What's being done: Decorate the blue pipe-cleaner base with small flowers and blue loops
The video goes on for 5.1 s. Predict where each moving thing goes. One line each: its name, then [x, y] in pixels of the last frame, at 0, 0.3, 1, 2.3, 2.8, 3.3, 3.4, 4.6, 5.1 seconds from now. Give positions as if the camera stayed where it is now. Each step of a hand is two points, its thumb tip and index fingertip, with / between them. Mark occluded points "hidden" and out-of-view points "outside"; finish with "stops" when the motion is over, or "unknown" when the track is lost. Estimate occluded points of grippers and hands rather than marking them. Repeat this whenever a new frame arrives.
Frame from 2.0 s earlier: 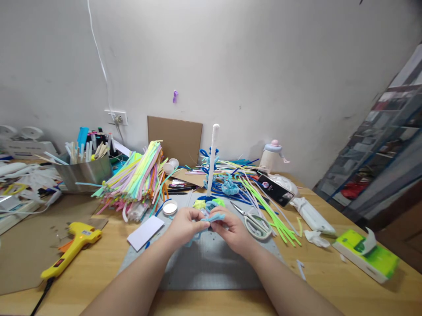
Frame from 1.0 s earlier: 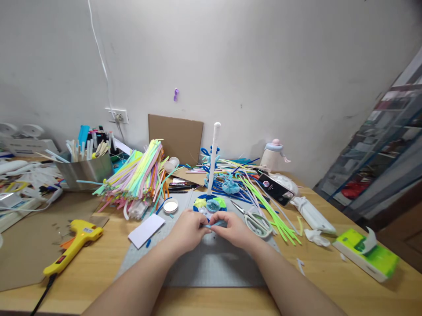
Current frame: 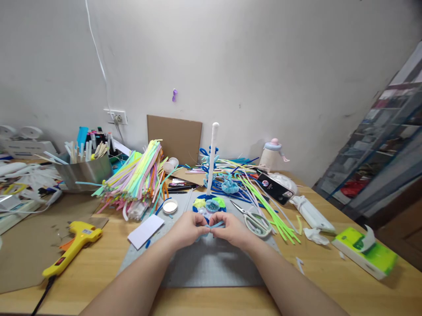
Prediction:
light blue looped pipe-cleaner piece: [210, 228] [204, 233] [204, 236] [203, 229] [201, 229] [200, 226] [200, 227] [197, 237] [201, 234]
left hand: [211, 229]/[206, 233] [213, 230]/[206, 233] [212, 233]/[205, 236] [212, 225]/[207, 230] [213, 222]/[210, 225] [210, 219]/[206, 221] [210, 220]/[206, 221] [214, 229]/[209, 230] [212, 227]/[208, 232]
right hand: [211, 231]/[210, 227] [211, 231]/[211, 227] [212, 237]/[210, 231] [209, 226]/[210, 220] [216, 214]/[217, 211] [218, 215]/[218, 214] [216, 218]/[213, 212] [211, 226]/[212, 225] [213, 223]/[211, 223]

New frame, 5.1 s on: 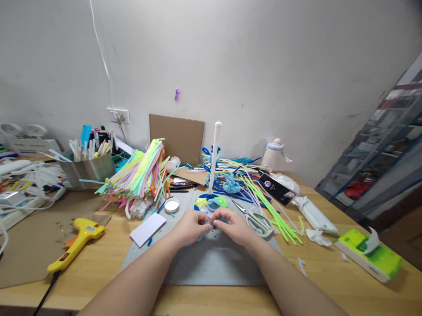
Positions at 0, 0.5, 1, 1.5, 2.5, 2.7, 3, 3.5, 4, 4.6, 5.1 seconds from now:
light blue looped pipe-cleaner piece: [203, 233] [202, 228] [209, 217] [210, 214] [204, 230] [206, 229] [206, 233] [208, 229] [209, 240] [207, 227] [210, 215]
left hand: [214, 226]/[209, 231] [214, 220]/[210, 224] [213, 219]/[209, 223] [212, 216]/[212, 216] [214, 224]/[212, 223] [216, 226]/[213, 223] [217, 229]/[214, 226] [216, 225]/[213, 225] [219, 238]/[217, 236] [208, 226]/[210, 228] [213, 217]/[211, 216]
right hand: [215, 222]/[212, 222] [223, 210]/[222, 210] [219, 215]/[218, 217] [215, 217]/[213, 219] [215, 227]/[214, 228] [215, 229]/[215, 230] [215, 232]/[218, 232] [216, 226]/[213, 229] [215, 233]/[218, 239] [213, 225]/[210, 226] [212, 218]/[214, 223]

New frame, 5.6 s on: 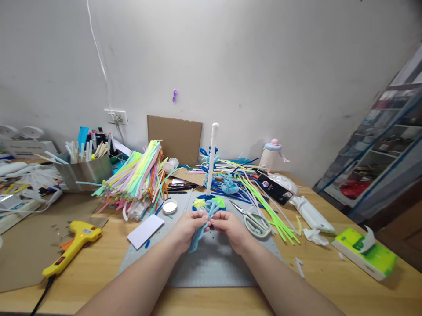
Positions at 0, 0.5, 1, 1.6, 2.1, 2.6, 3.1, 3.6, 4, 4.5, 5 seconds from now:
light blue looped pipe-cleaner piece: [202, 227] [204, 231] [203, 234] [203, 230] [201, 229] [205, 246] [207, 228] [200, 231] [201, 229] [203, 239] [204, 236]
left hand: [212, 218]/[210, 218] [210, 219]/[210, 220] [212, 221]/[210, 224] [211, 216]/[211, 219] [211, 217]/[208, 218] [214, 245]/[212, 245] [209, 230]/[206, 233] [212, 221]/[210, 222] [209, 219]/[210, 221] [209, 233]/[210, 238] [210, 229]/[211, 232]
right hand: [209, 220]/[212, 222] [210, 219]/[211, 221] [208, 221]/[212, 224] [211, 216]/[215, 219] [209, 222]/[213, 225] [213, 238]/[215, 241] [213, 229]/[212, 233] [215, 223]/[215, 229] [212, 220]/[214, 222] [211, 233]/[211, 233] [211, 231]/[209, 225]

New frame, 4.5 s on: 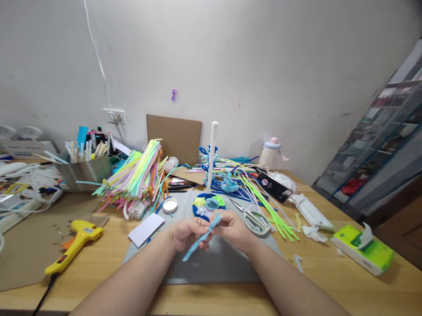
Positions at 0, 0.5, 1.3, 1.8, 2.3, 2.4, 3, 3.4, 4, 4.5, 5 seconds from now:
light blue looped pipe-cleaner piece: [203, 236] [205, 234] [209, 212] [207, 214] [209, 228] [204, 222] [209, 213] [205, 225] [203, 240] [204, 223] [205, 232]
left hand: [209, 231]/[210, 235] [210, 227]/[211, 230] [208, 215]/[209, 216] [210, 221]/[211, 222] [215, 227]/[212, 226] [212, 217]/[209, 217] [209, 216]/[209, 216] [207, 229]/[207, 230] [211, 237]/[211, 235] [211, 216]/[212, 217] [213, 224]/[213, 227]
right hand: [211, 230]/[211, 230] [212, 229]/[210, 223] [215, 213]/[215, 214] [214, 221]/[211, 224] [215, 223]/[216, 222] [214, 220]/[213, 221] [216, 218]/[211, 219] [212, 226]/[210, 227] [214, 232]/[215, 231] [215, 218]/[213, 218] [212, 224]/[214, 220]

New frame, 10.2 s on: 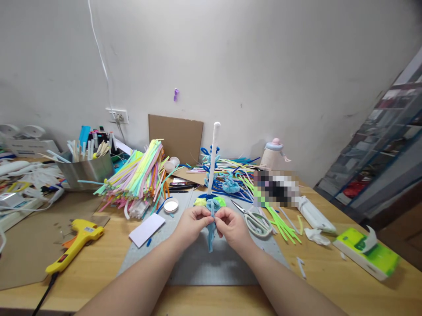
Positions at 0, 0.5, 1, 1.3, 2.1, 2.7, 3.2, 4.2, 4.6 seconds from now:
light blue looped pipe-cleaner piece: [212, 226] [213, 226] [208, 221] [210, 219] [211, 215] [212, 216] [207, 211] stops
left hand: [216, 219]/[212, 220] [217, 220]/[211, 218] [209, 214]/[206, 215] [210, 215]/[207, 216] [209, 219]/[212, 213] [208, 219]/[210, 220] [207, 209]/[203, 201] [208, 210]/[207, 211] [202, 204]/[202, 205]
right hand: [213, 218]/[217, 221] [213, 217]/[218, 220] [218, 216]/[213, 216] [215, 215]/[213, 218] [213, 215]/[213, 214] [212, 216]/[211, 215] [220, 207]/[223, 213] [206, 221]/[209, 225] [209, 219]/[213, 225]

